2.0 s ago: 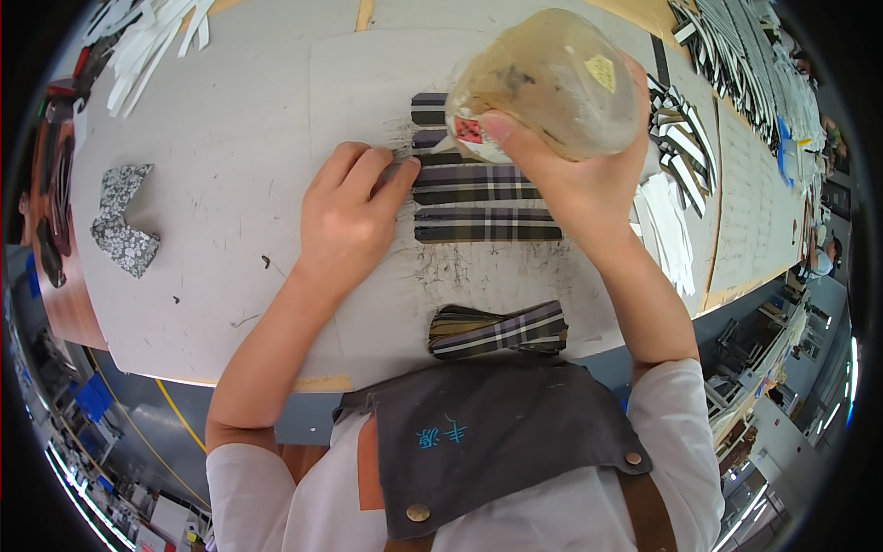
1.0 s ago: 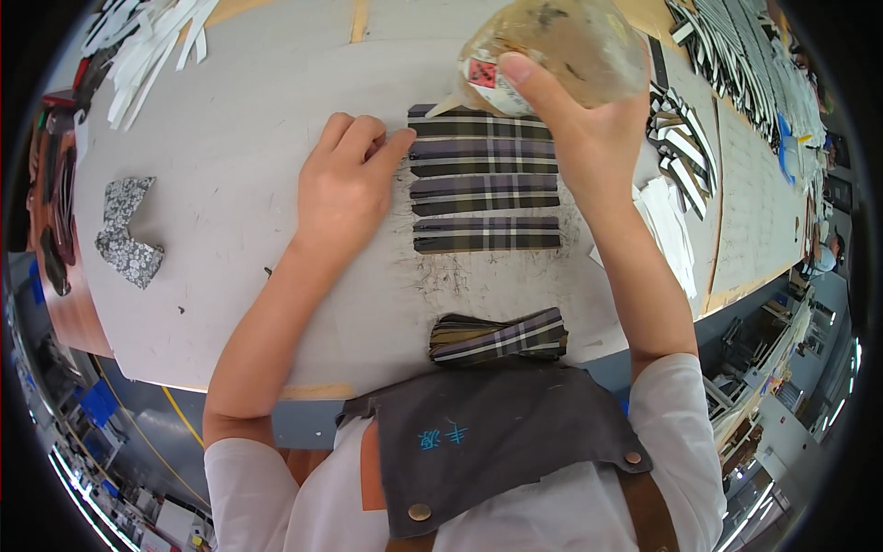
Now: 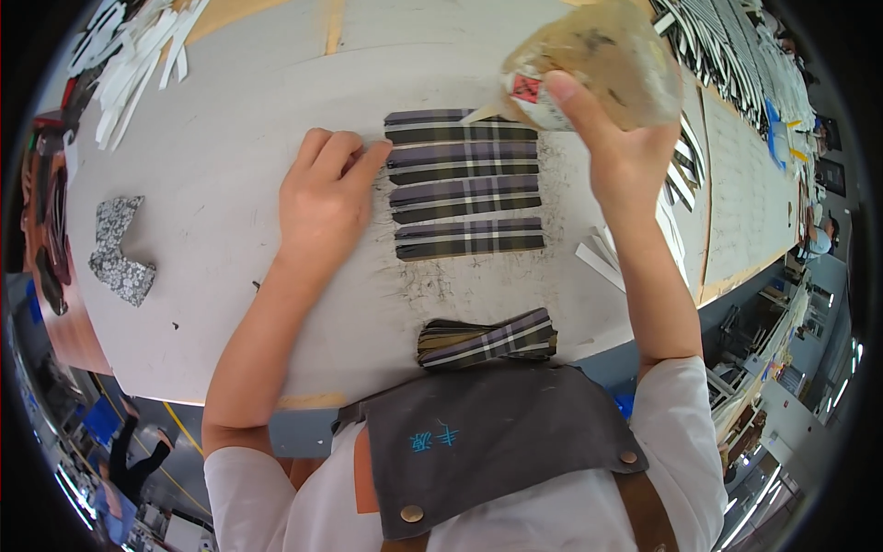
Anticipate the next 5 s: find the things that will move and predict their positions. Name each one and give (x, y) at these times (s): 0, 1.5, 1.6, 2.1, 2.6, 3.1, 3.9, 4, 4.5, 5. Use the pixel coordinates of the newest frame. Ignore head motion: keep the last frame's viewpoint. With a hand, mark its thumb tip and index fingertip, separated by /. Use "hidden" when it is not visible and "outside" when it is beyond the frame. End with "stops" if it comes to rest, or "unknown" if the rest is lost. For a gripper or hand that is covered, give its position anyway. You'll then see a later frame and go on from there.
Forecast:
translucent glue bottle: (596, 66) (702, 222) stops
white backing strip: (600, 268) (600, 268) (600, 268) (590, 284) (471, 258) (464, 237) stops
white backing strip: hidden hidden hidden hidden hidden hidden hidden hidden (591, 275) (508, 299)
left hand: (350, 168)/(384, 141) (324, 167)/(357, 129) (335, 177)/(367, 141) (501, 292)/(527, 280) (401, 262)/(395, 264) (393, 242)/(380, 253) (387, 242)/(372, 256) (387, 243)/(372, 258) (385, 242)/(370, 251) (465, 302)/(468, 295)
right hand: (543, 83)/(597, 41) (634, 235)/(648, 212) (619, 244)/(631, 224) (575, 279)/(583, 274) (534, 254)/(536, 257) (528, 232)/(543, 237) (527, 231)/(540, 238) (528, 232)/(541, 234) (576, 276)/(585, 263) (536, 306)/(540, 294)

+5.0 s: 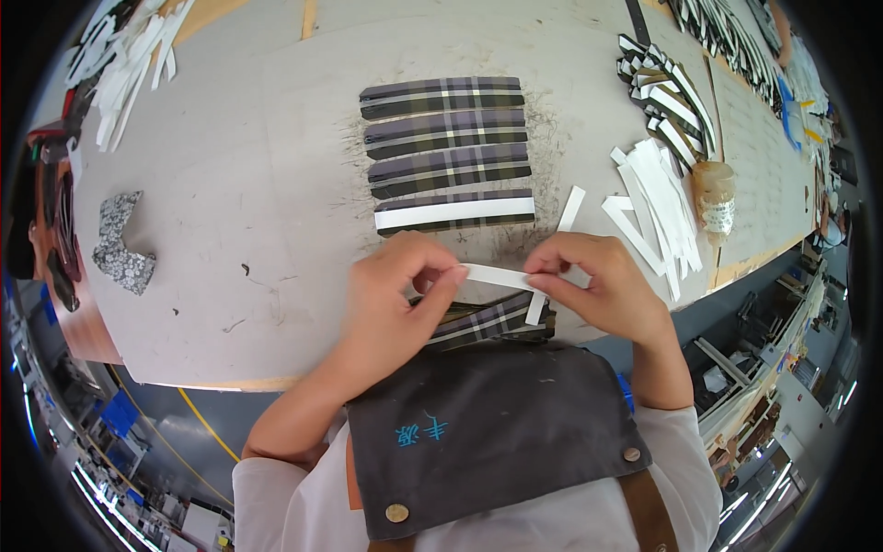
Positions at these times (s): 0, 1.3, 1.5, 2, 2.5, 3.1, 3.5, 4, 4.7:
white backing strip: (497, 276) (452, 172) stops
white backing strip: (559, 241) (559, 241) (559, 241) (559, 241) (526, 267) (468, 219) (447, 144) (447, 136) (448, 132)
left hand: (456, 280)/(458, 272) (374, 190)/(360, 199) (373, 190)/(357, 201) (366, 186)/(354, 197) (457, 259)/(449, 246) (428, 239)/(437, 217) (371, 156)/(365, 140) (375, 152)/(361, 125) (367, 151)/(354, 121)
right hand: (533, 284)/(536, 271) (529, 165)/(539, 171) (527, 164)/(539, 170) (546, 176)/(553, 169) (548, 271)/(550, 261) (504, 232)/(506, 222) (516, 146)/(514, 138) (519, 134)/(520, 122) (539, 130)/(543, 114)

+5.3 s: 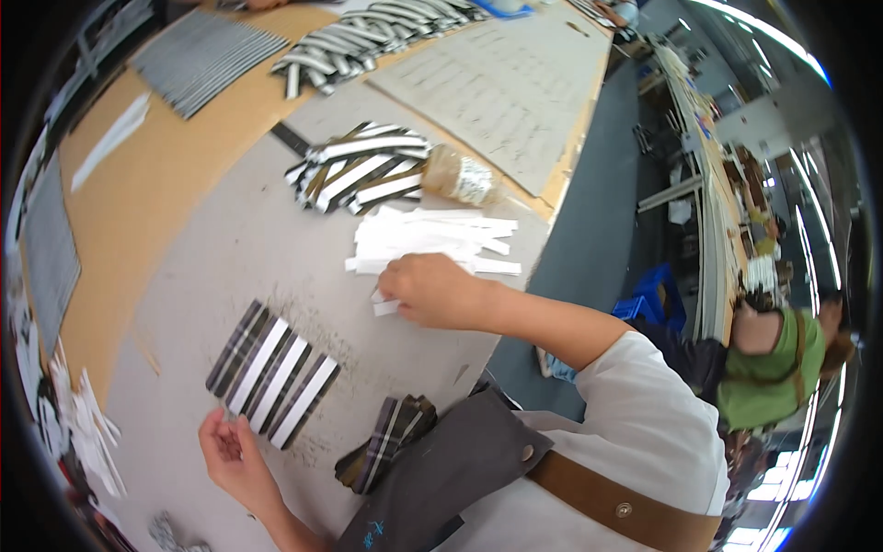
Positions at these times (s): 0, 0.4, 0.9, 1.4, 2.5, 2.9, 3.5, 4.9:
white backing strip: (386, 308) (372, 343) (320, 400) (254, 379) (238, 352) (239, 350) (218, 371) (218, 371)
left hand: (236, 418)/(220, 407) (312, 405)/(300, 390) (296, 419)/(290, 410) (244, 405)/(228, 396) (226, 385)/(202, 376) (226, 386)/(203, 375) (265, 393)/(221, 368) (261, 416)/(239, 391)
right hand: (405, 302)/(397, 291) (385, 332)/(377, 324) (343, 383)/(333, 372) (297, 332)/(292, 326) (281, 298)/(277, 292) (286, 289)/(277, 278) (275, 361)/(240, 326) (284, 387)/(244, 376)

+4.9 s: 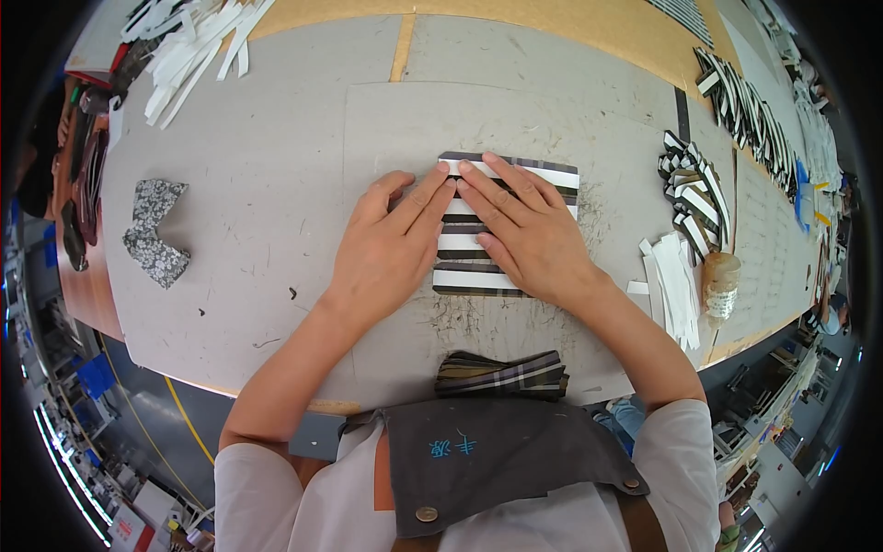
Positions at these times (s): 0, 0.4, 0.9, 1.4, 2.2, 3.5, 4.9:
white backing strip: (494, 282) (494, 282) (494, 282) (494, 282) (494, 282) (494, 282) (500, 247)
white backing strip: (462, 243) (462, 243) (462, 243) (462, 243) (462, 243) (462, 243) (447, 231)
purple plaid fabric strip: (494, 283) (494, 283) (494, 283) (494, 283) (494, 283) (494, 283) (499, 247)
left hand: (424, 227)/(444, 190) (422, 224)/(442, 186) (364, 184)/(376, 140) (322, 190)/(329, 140) (395, 296)/(407, 266) (339, 198)/(322, 147) (431, 216)/(425, 209)
right hand: (481, 236)/(464, 187) (478, 238)/(463, 188) (521, 211)/(521, 136) (453, 248)/(448, 182) (492, 294)/(480, 274) (508, 212)/(529, 145) (486, 265)/(496, 236)

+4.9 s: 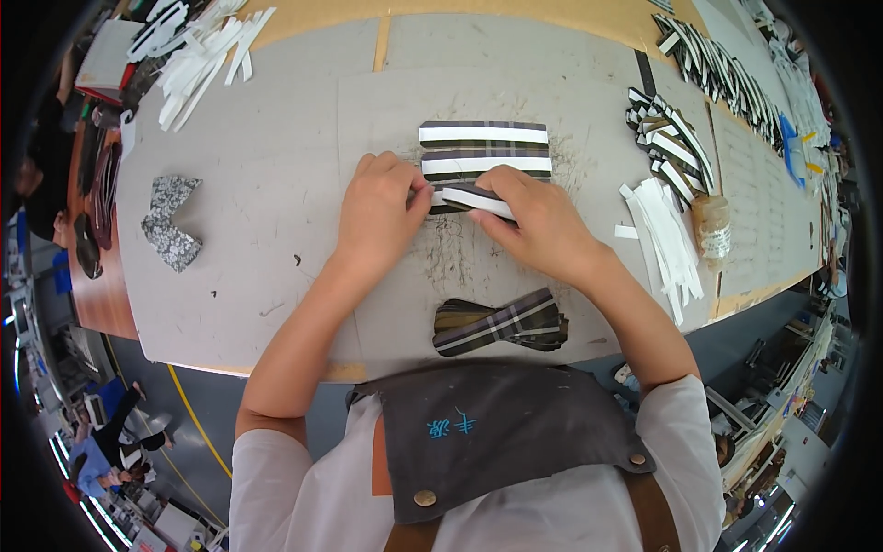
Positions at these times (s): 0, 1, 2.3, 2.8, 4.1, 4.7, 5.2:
white backing strip: (486, 204) (483, 149) hidden hidden hidden hidden hidden
purple plaid fabric strip: (486, 206) (483, 153) hidden hidden hidden hidden hidden
purple plaid fabric strip: (497, 323) (497, 323) (495, 293) (487, 197) (482, 138) stops
purple plaid fabric strip: hidden hidden (491, 306) (492, 257) (485, 184) (485, 166) (487, 167)
left hand: (422, 186)/(415, 181) (446, 120)/(447, 135) (452, 307)/(454, 295) (446, 194)/(442, 190) (430, 188)/(431, 183) (411, 238)/(421, 215) (456, 334)/(450, 327)
right hand: (476, 226)/(482, 197) (492, 156)/(485, 113) (533, 294)/(528, 280) (535, 200)/(538, 193) (530, 184)/(532, 176) (565, 215)/(542, 187) (514, 332)/(506, 304)

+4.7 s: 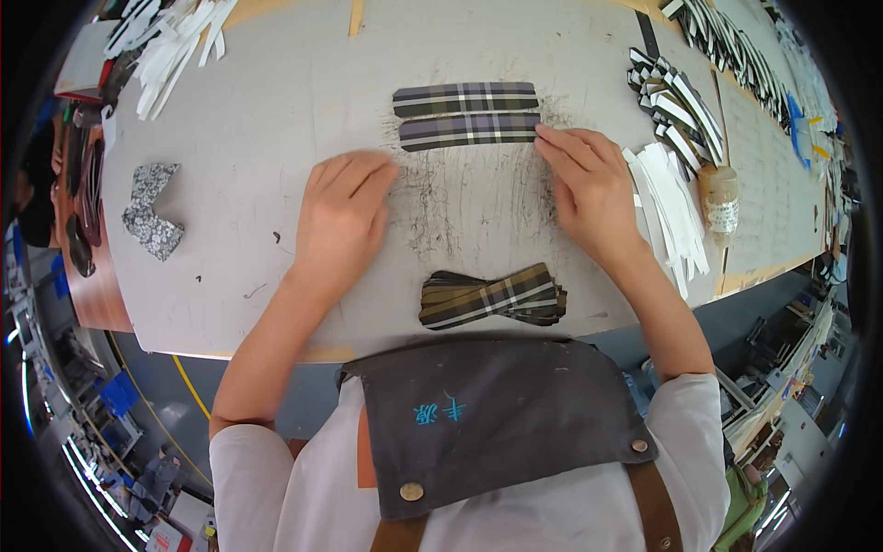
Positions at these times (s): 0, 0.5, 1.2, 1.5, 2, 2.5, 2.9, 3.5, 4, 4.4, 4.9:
olive plaid fabric strip: (487, 297) (473, 300) (480, 168) stops
olive plaid fabric strip: hidden hidden (488, 298) (488, 298) (473, 308) (480, 301) (481, 296) (486, 209) (479, 203) stops
left hand: (393, 209)/(401, 185) (445, 309)/(437, 303) (433, 184)/(446, 167) (404, 231)/(411, 205) (452, 322)/(441, 309) (453, 310)/(445, 303) (452, 311)/(442, 308) (438, 215)/(433, 203) (418, 246)/(447, 218) (375, 230)/(406, 204) (390, 174)/(417, 143)
right hand: (560, 181)/(534, 151) (507, 306)/(496, 277) (530, 177)/(512, 158) (555, 212)/(534, 189) (511, 306)/(507, 287) (512, 301)/(512, 284) (510, 303)/(504, 283) (534, 208)/(536, 198) (526, 230)/(509, 207) (572, 219)/(558, 193) (533, 171)/(524, 142)

